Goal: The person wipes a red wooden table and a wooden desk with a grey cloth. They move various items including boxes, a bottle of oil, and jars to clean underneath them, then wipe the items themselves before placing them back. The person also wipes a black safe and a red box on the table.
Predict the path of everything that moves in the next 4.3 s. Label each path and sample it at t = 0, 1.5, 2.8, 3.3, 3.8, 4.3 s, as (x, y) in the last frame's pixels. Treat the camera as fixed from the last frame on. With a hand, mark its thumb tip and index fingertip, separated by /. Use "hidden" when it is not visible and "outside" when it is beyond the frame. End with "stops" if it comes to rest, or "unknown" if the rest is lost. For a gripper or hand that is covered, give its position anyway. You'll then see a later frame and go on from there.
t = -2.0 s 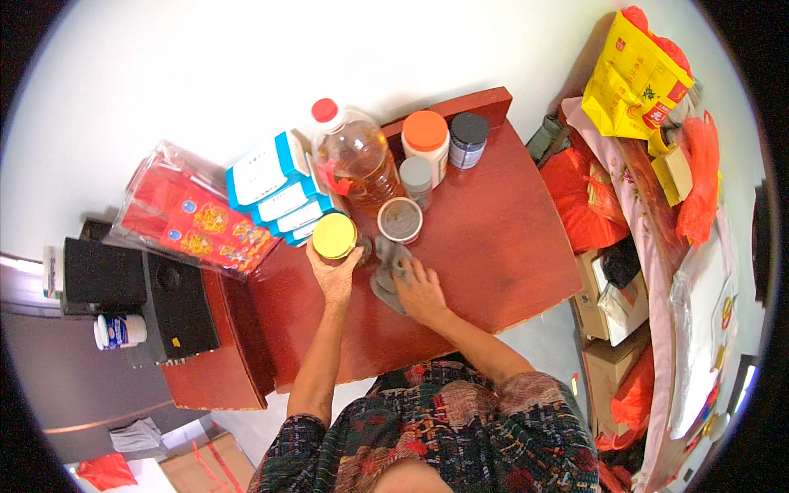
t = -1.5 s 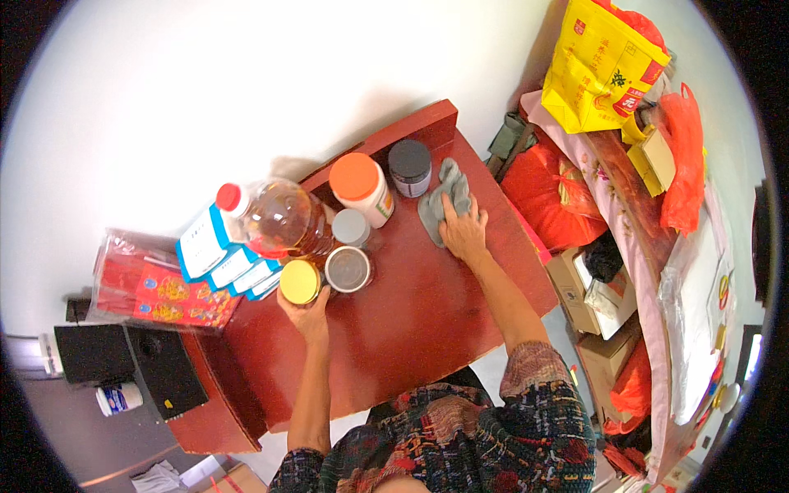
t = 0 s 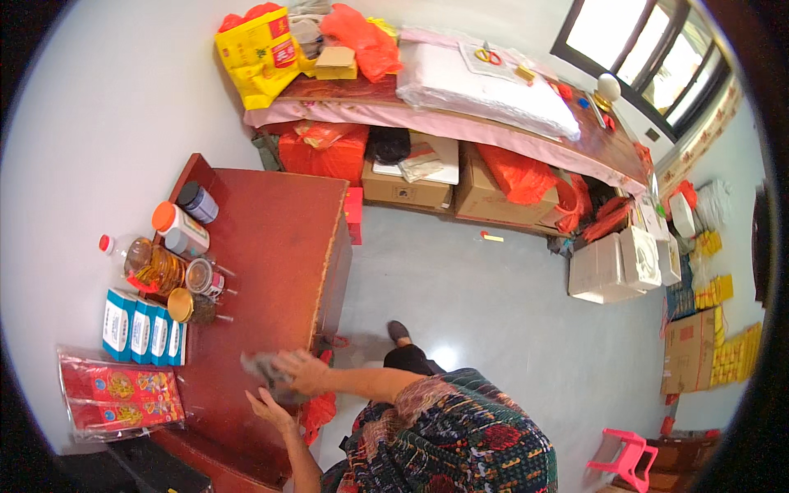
grey cloth: (271, 373) (623, 207) (570, 120) (579, 148) (579, 136) (585, 135)
left hand: (260, 390)/(247, 390) (561, 223)/(555, 215) (585, 166)/(584, 153) (594, 151)/(583, 139) (587, 148)/(581, 133) (563, 128)/(554, 115)
right hand: (297, 390)/(280, 382) (629, 207)/(629, 204) (573, 115)/(571, 111) (577, 152)/(573, 143) (579, 132)/(577, 124) (584, 133)/(582, 123)

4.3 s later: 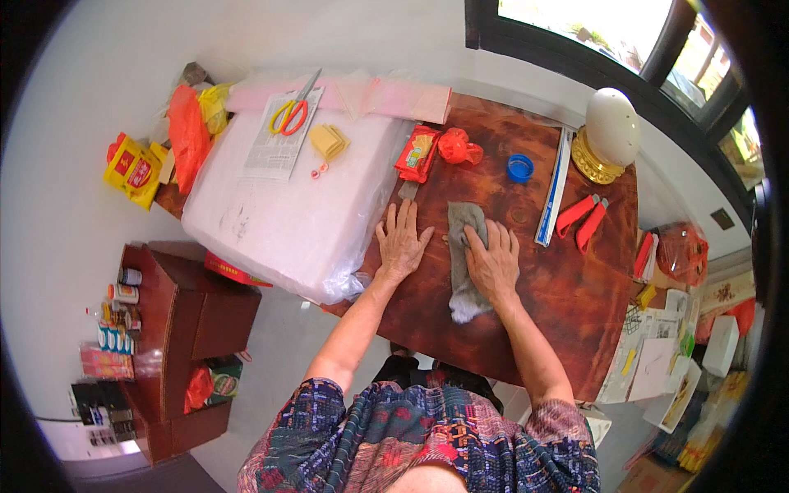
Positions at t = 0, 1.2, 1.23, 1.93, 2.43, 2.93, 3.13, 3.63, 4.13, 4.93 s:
grey cloth: (466, 259) (457, 244) (457, 241) (465, 305) (494, 230) (492, 245) (485, 245) (500, 248) (491, 299) (510, 296)
blue plastic cap: (519, 168) (519, 168) (519, 168) (519, 168) (478, 189) (490, 238) (477, 231) (488, 274) (497, 267) (523, 283)
left hand: (430, 230)/(412, 203) (431, 201)/(409, 175) (430, 200)/(409, 175) (513, 188)/(505, 151) (483, 204)/(465, 179) (492, 252)/(471, 212) (477, 241)/(468, 214) (498, 274)/(483, 231) (486, 275)/(477, 239) (505, 293)/(504, 254)
right hand: (472, 250)/(472, 227) (461, 237)/(464, 213) (460, 232)/(463, 208) (461, 286)/(457, 262) (507, 217)/(511, 200) (501, 202)/(481, 195) (485, 254)/(482, 224) (508, 265)/(507, 234) (513, 237)/(483, 237) (526, 251)/(515, 239)

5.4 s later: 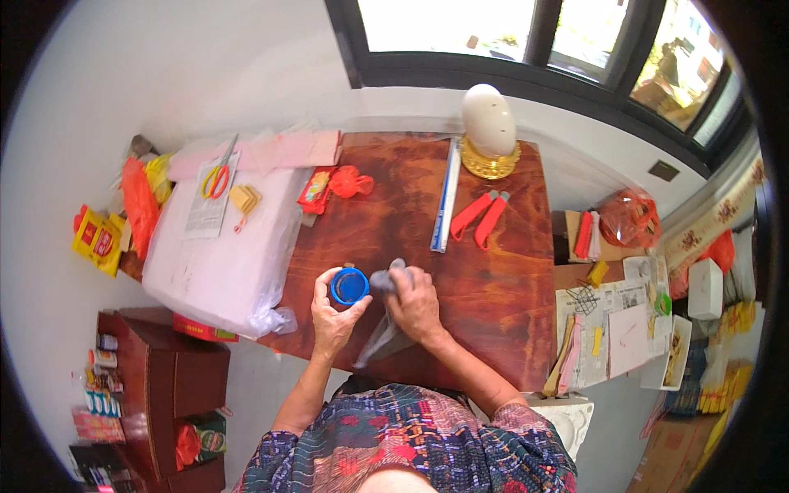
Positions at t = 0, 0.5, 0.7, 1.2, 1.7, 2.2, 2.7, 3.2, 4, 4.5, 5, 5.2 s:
grey cloth: (387, 308) (379, 228) (389, 200) (382, 182) (398, 215) (409, 303) (413, 302) (415, 298) stops
blue plastic cap: (349, 286) (343, 271) (351, 260) (363, 217) (352, 205) stops
left hand: (372, 299)/(345, 271) (362, 276)/(333, 260) (369, 267)/(340, 247) (375, 227)/(350, 204) (356, 219)/(333, 202) (417, 202)/(414, 184) (413, 135)/(405, 130) (403, 123)/(401, 117) (400, 94)/(399, 87) (395, 99)/(393, 91) (398, 124)/(399, 125) (432, 188)/(423, 178)
right hand: (391, 294)/(391, 277) (383, 216)/(387, 198) (398, 181)/(401, 167) (381, 170)/(377, 157) (402, 204)/(404, 183) (414, 301)/(405, 280) (418, 308)/(411, 285) (416, 305)/(409, 284) (412, 302)/(408, 281) stops

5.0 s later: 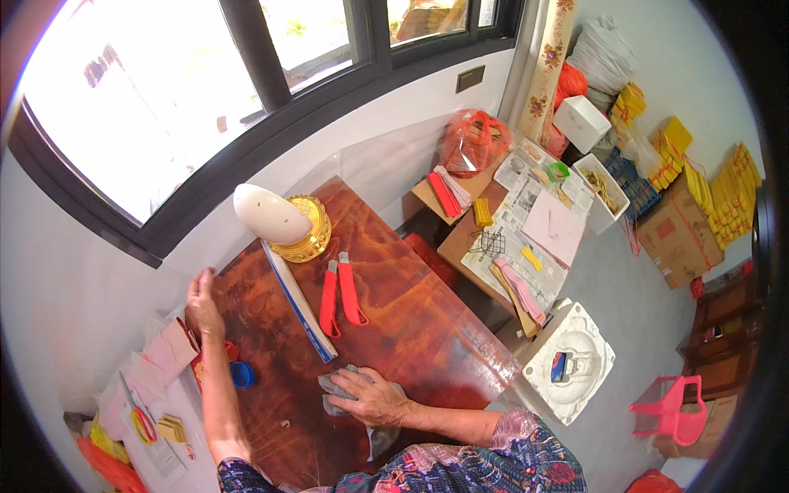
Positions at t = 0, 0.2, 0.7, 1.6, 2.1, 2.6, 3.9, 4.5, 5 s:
grey cloth: (350, 397) (349, 401) (362, 409) (350, 405) (315, 403) (346, 378) (370, 480) (355, 483) outside
long white and blue box: (297, 302) (297, 302) (294, 299) (276, 336) (302, 373) (352, 438) (378, 460) (362, 471) outside
left hand: (211, 273)/(214, 270) (282, 305)/(269, 300) (338, 338)/(288, 320) (295, 366)/(289, 369) (342, 424)/(333, 418) (362, 467)/(351, 461) outside/(379, 488) outside/(359, 492) outside/(342, 475)
right hand: (351, 406)/(336, 397) (349, 408)/(333, 398) (346, 403)/(331, 393) (344, 398)/(329, 390) (312, 404)/(324, 365) (330, 375)/(336, 349) (369, 481)/(359, 461) (353, 489)/(349, 466) outside

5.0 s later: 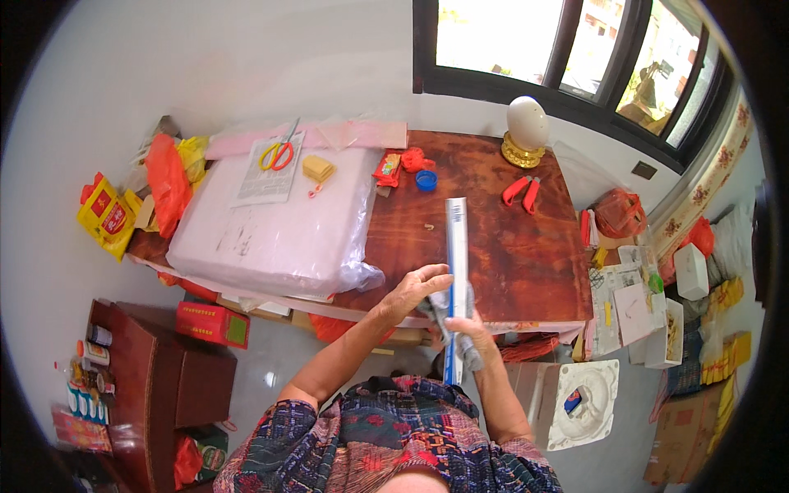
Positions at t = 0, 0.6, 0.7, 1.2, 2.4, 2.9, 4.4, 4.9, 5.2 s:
grey cloth: (449, 318) (460, 327) (459, 302) (428, 328) (471, 262) (453, 256) (542, 241) (525, 263) (525, 260)
long white and blue box: (457, 290) (373, 261) (384, 269) (362, 255) (417, 260) (416, 259) (417, 219) stops
left hand: (447, 280)/(452, 275) (378, 232)/(382, 240) (385, 238)/(393, 248) (355, 232)/(370, 237) (405, 229)/(407, 238) (418, 238)/(413, 240) (426, 218)/(420, 196) (496, 201)/(491, 188) (488, 200)/(481, 192)
right hand: (449, 319)/(441, 306) (459, 328)/(457, 299) (462, 291)/(458, 268) (440, 341)/(427, 309) (473, 259)/(474, 237) (454, 261)/(450, 241) (545, 245)/(548, 228) (527, 269)/(524, 253) (527, 264)/(525, 250)

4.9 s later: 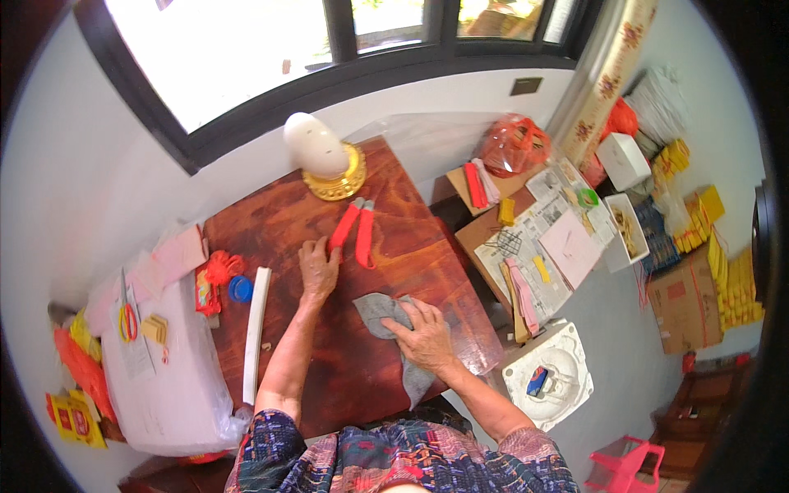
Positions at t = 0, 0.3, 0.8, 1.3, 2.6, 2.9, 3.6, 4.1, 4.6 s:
grey cloth: (392, 330) (392, 325) (346, 359) (372, 306) (365, 373) (334, 379) (307, 400) (387, 345) (427, 306)
red utility knife: (345, 226) (331, 235) (343, 324) (342, 351) (307, 360) (296, 357) (271, 360) (241, 331) (236, 350)
left hand: (335, 252)/(323, 238) (324, 257)/(312, 251) (338, 357)/(332, 343) (343, 368)/(339, 355) (303, 367)/(316, 361) (307, 370)/(320, 358) (275, 371)/(288, 359) (244, 336)/(238, 340) (279, 306)/(255, 298)
right hand: (398, 335)/(385, 320) (396, 328)/(386, 315) (355, 357)/(342, 346) (374, 310)/(366, 286) (361, 364)/(348, 355) (328, 379)/(315, 365) (331, 411)/(307, 401) (401, 356)/(389, 340) (427, 312)/(430, 290)

